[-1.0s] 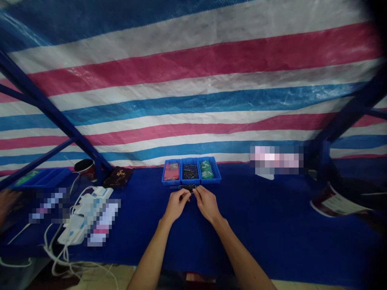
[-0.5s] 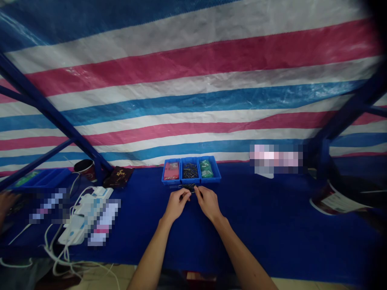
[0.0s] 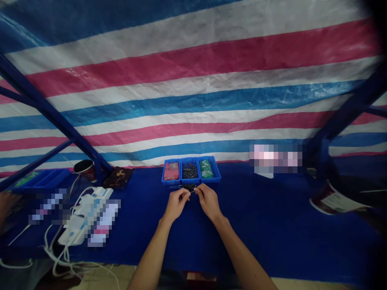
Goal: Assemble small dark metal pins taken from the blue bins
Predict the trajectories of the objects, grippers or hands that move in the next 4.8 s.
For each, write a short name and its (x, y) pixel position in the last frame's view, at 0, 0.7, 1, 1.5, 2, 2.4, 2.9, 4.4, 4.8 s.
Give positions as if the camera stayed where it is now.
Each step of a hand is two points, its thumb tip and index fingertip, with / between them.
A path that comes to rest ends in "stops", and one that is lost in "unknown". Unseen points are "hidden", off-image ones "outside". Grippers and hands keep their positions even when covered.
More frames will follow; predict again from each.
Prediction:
small dark metal pin: (192, 192) (197, 184) (194, 170) hidden hidden hidden hidden hidden hidden
small dark metal pin: hidden hidden hidden hidden hidden hidden (197, 189) (192, 192) (191, 194)
left hand: (190, 193)/(190, 198) (185, 189)/(187, 192) (183, 187)/(185, 191) (182, 187)/(184, 190) (185, 188)/(186, 192) (185, 188)/(187, 192) (185, 188)/(187, 192) (190, 193)/(193, 192) (190, 193)/(191, 197)
right hand: (196, 188)/(197, 195) (200, 184)/(197, 185) (197, 171)/(196, 169) (200, 187)/(201, 189) (201, 189)/(200, 192) (201, 189)/(201, 193) (200, 189)/(200, 188) (193, 193)/(193, 194) (193, 194)/(191, 195)

